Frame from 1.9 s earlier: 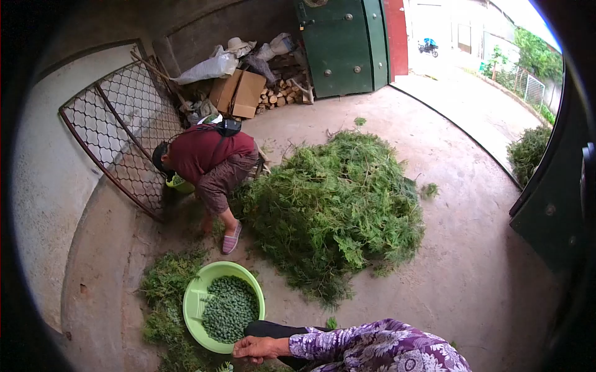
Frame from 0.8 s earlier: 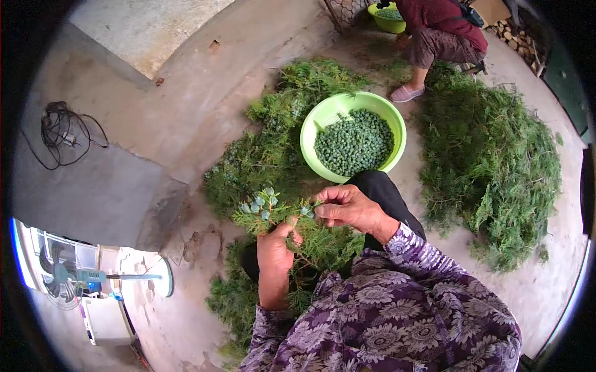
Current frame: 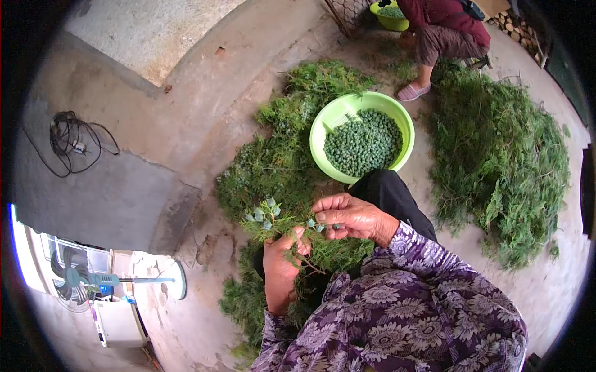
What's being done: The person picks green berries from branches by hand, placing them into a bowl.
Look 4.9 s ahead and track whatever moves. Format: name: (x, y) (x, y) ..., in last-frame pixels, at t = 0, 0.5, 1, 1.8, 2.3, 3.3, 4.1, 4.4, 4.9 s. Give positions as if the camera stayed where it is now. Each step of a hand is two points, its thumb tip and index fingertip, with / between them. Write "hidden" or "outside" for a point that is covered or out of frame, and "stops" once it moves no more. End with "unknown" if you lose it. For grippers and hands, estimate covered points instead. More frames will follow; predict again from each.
cypress sprig with berry clusters: (292, 229) (292, 224) (285, 223) (281, 222) (291, 213) (295, 218) (294, 227) (276, 237) (306, 217)
left hand: (294, 227)/(295, 235) (297, 222)/(297, 222) (293, 224)/(280, 216) (296, 225)/(287, 216) (291, 217)/(293, 212) (294, 226)/(296, 218) (283, 230)/(290, 225) (263, 239)/(272, 230) (293, 226)/(289, 212)
right hand: (318, 214)/(317, 219) (326, 222)/(321, 213) (338, 195)/(336, 193) (336, 147)/(337, 138) (331, 172)/(333, 173) (318, 210)/(305, 200) (310, 208)/(306, 196) (328, 190)/(327, 186) (327, 192)/(326, 200)

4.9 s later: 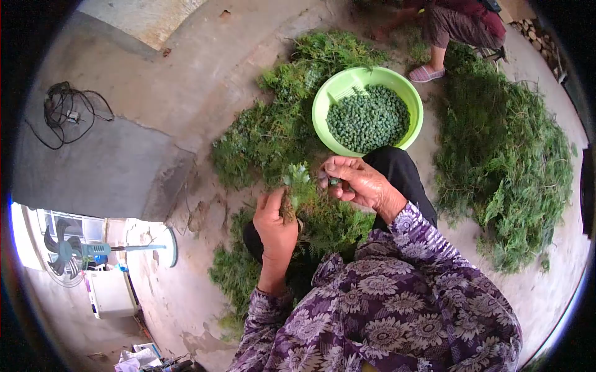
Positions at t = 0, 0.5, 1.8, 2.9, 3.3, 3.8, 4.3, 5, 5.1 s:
cypress sprig with berry clusters: (302, 193) (312, 200) (296, 208) (304, 218) (297, 226) (303, 219) (302, 218) (292, 199) (290, 195)
left hand: (287, 201)/(284, 186) (294, 209)/(291, 188) (282, 220)/(283, 221) (294, 224)/(294, 231) (286, 234)/(286, 238) (305, 231)/(300, 231) (301, 228)/(295, 229) (287, 211)/(287, 215) (288, 211)/(287, 214)
right hand: (328, 168)/(327, 176) (313, 183)/(319, 189) (355, 175)/(348, 175) (311, 205)/(311, 199) (352, 172)/(352, 175) (311, 205)/(312, 198) (314, 206)/(317, 206) (317, 223)/(312, 218) (313, 222)/(306, 216)

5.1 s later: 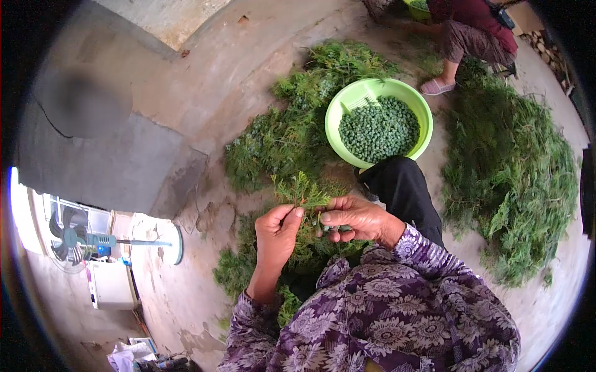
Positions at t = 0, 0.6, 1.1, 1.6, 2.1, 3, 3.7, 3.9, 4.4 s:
cypress sprig with berry clusters: (303, 195) (260, 205) hidden hidden hidden hidden hidden hidden hidden
small cypress sprig: hidden hidden hidden hidden (298, 171) (285, 170) (256, 157) (256, 152) (267, 137)
left hand: (300, 210)/(299, 213) (256, 215)/(256, 216) (231, 249)/(225, 246) (300, 186)/(294, 183) (293, 174)/(290, 167) (278, 177)/(275, 170) (258, 166)/(248, 152) (263, 158)/(256, 143) (269, 148)/(270, 149)
right hand: (323, 221)/(316, 216) (351, 157)/(351, 163) (399, 94)/(403, 94) (353, 118)/(354, 123) (300, 163)/(308, 162) (291, 164)/(293, 160) (271, 134)/(271, 146) (275, 125)/(272, 138) (283, 125)/(283, 123)

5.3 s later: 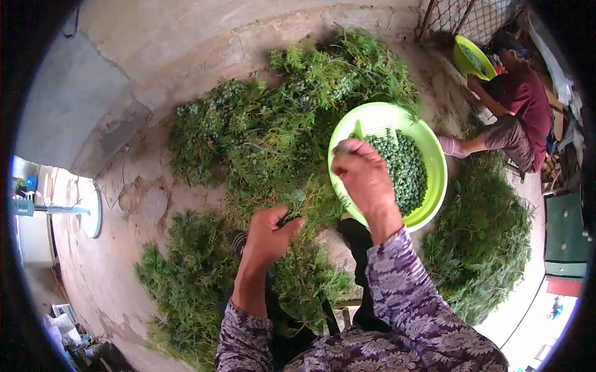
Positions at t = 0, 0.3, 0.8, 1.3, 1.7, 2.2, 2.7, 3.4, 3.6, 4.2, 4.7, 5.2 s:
small cypress sprig: (309, 203) (291, 196) (290, 203) (292, 205) (295, 212) (303, 206) (209, 176) (132, 210) (121, 226) hidden hidden hidden
cypress branch with long woody stem: (265, 160) (265, 160) (265, 160) (265, 160) (265, 160) (265, 160) (265, 160) (265, 160) (265, 160) (265, 160) (254, 171) (266, 175)
left hand: (298, 220)/(294, 217) (287, 215)/(276, 219) (290, 220)/(276, 223) (285, 222)/(275, 223) (289, 226)/(278, 228) (292, 221)/(283, 223) (204, 194)/(201, 188) (147, 224)/(134, 229) (131, 240)/(107, 248) (166, 212)/(146, 205) (173, 206)/(155, 199) (210, 206)/(199, 195)
right hand: (339, 162)/(338, 149) (310, 192)/(305, 176) (295, 201)/(293, 184) (307, 173)/(306, 164) (290, 203)/(284, 193) (319, 169)/(318, 158) (393, 139)/(396, 126) (337, 147)/(339, 140) (324, 152)/(325, 144) (252, 165)/(258, 153) (254, 167)/(255, 156) (280, 154)/(276, 150)

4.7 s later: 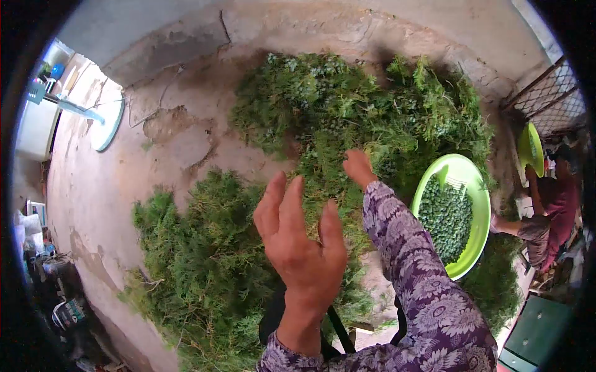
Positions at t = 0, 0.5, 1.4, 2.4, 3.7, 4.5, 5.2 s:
cypress branch with long woody stem: (337, 166) (390, 192) (410, 215) (396, 210) (419, 198) (390, 220) (424, 267)
left hand: (326, 207)/(296, 181) (384, 229)/(369, 206) (426, 236)/(424, 234) (384, 195)/(381, 189) (425, 219)/(416, 182) (408, 201)/(412, 199) (463, 267)/(448, 264)
right hand: (344, 164)/(348, 152) (433, 189)/(427, 180) (447, 250)/(451, 235) (480, 246)/(475, 236) (432, 266)/(440, 248) (463, 232)/(454, 220) (470, 286)/(472, 268)

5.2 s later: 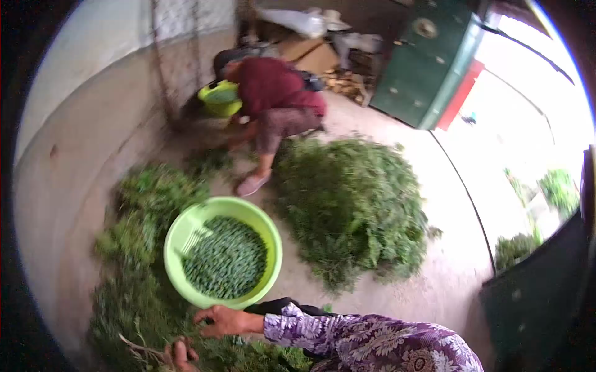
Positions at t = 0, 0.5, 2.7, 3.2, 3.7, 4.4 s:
cypress branch with long woody stem: (191, 358) (265, 321) outside outside outside outside
left hand: (180, 343)/(186, 345) (255, 325)/(249, 318) (331, 356)/(316, 350) outside outside outside/(253, 371)
right hand: (204, 334)/(195, 324) (331, 319)/(323, 320) (396, 352)/(385, 359) (365, 262)/(356, 252) (334, 357)/(304, 349) outside

